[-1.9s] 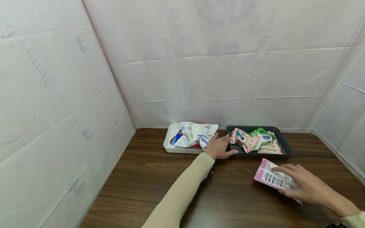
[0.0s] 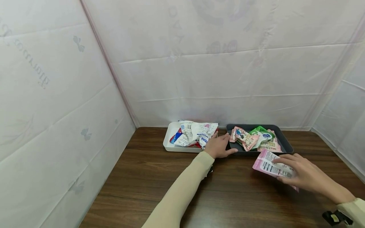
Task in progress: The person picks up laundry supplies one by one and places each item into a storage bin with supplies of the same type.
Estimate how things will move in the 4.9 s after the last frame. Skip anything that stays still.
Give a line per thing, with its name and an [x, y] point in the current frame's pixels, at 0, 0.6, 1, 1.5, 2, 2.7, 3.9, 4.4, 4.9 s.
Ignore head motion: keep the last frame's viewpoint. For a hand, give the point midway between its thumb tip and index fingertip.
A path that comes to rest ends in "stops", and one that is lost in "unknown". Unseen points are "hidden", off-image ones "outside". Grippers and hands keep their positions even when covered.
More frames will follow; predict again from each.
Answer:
pink and white laundry pouch: [276, 168] [274, 164] [273, 162] [272, 159] [271, 156] [270, 152] [266, 144] [264, 142] [264, 139]
right hand: [271, 171] [270, 167] [269, 165] [269, 162] [268, 160] [267, 156] [264, 149] [261, 146] [262, 143]

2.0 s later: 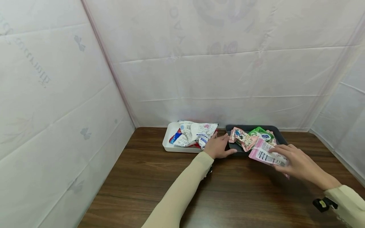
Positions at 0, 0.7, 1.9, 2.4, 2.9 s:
pink and white laundry pouch: [270, 156] [269, 152] [265, 145] [263, 142] [263, 140]
right hand: [267, 160] [266, 157] [263, 150] [260, 146] [261, 143]

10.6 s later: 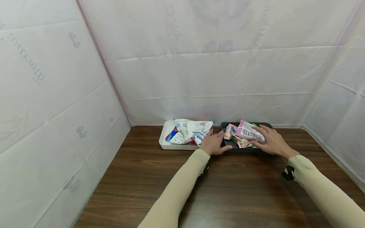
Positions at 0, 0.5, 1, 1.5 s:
right hand: [249, 135] [250, 137] [252, 138] [254, 141]

